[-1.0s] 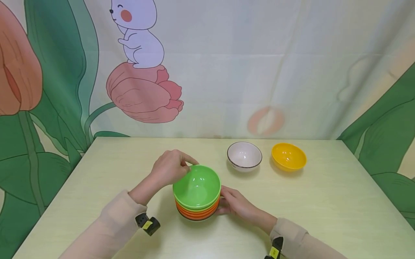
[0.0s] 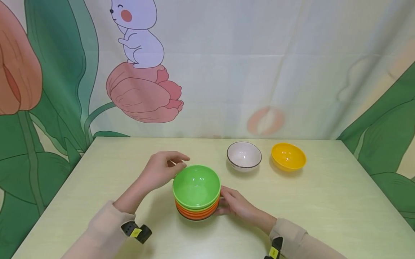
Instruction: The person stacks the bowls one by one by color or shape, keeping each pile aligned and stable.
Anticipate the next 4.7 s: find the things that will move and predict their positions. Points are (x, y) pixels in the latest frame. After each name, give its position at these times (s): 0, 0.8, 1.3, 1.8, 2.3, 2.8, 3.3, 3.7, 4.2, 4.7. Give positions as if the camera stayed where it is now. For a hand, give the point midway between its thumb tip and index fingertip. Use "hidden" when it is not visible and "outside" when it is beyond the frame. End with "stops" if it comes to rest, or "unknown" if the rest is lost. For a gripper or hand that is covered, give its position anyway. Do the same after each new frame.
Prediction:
left hand: (184, 159) (176, 171) (177, 178) stops
right hand: (208, 181) (208, 181) (208, 181) (209, 181) (209, 179) (208, 174) (208, 170) (211, 161) (227, 149) (240, 142)

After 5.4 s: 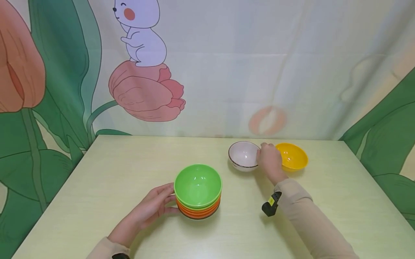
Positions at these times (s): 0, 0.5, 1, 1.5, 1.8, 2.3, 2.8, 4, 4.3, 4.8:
white bowl with dark rim: (244, 155) (245, 156) (245, 155) (244, 156) (243, 156) (243, 158) (241, 158) (236, 154) (233, 152) (225, 152)
right hand: (250, 148) (249, 149) (249, 149) (249, 149) (248, 148) (247, 148) (245, 147) (239, 139) (237, 136) (230, 134)

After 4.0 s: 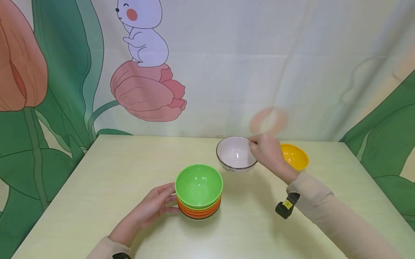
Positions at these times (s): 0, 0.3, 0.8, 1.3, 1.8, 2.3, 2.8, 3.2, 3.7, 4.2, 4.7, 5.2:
white bowl with dark rim: (237, 154) (234, 152) (227, 152) (214, 158) (204, 168) (199, 175) (199, 179) stops
right hand: (240, 140) (238, 137) (231, 135) (219, 138) (210, 147) (207, 153) (205, 156) (205, 156) (205, 157) (205, 158) (206, 159) (210, 159)

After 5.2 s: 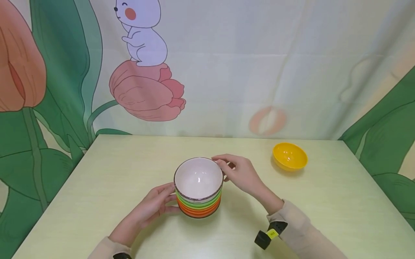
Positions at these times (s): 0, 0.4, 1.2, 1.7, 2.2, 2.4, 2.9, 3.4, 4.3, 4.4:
right hand: (209, 158) (223, 160) (258, 156) (280, 150) (289, 148) (290, 149) (291, 151) (290, 153) stops

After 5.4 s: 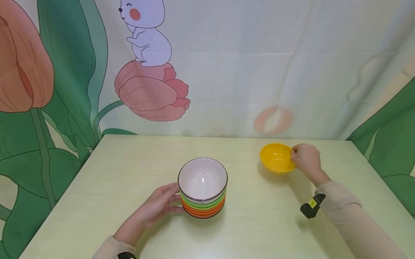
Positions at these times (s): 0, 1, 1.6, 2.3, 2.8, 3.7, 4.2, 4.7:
yellow plastic bowl: (278, 158) (253, 159) (247, 155) (238, 152) (229, 151) (209, 165) (205, 174) (202, 176)
right hand: (280, 150) (253, 146) (249, 142) (239, 134) (232, 132) (213, 143) (209, 149) (208, 152)

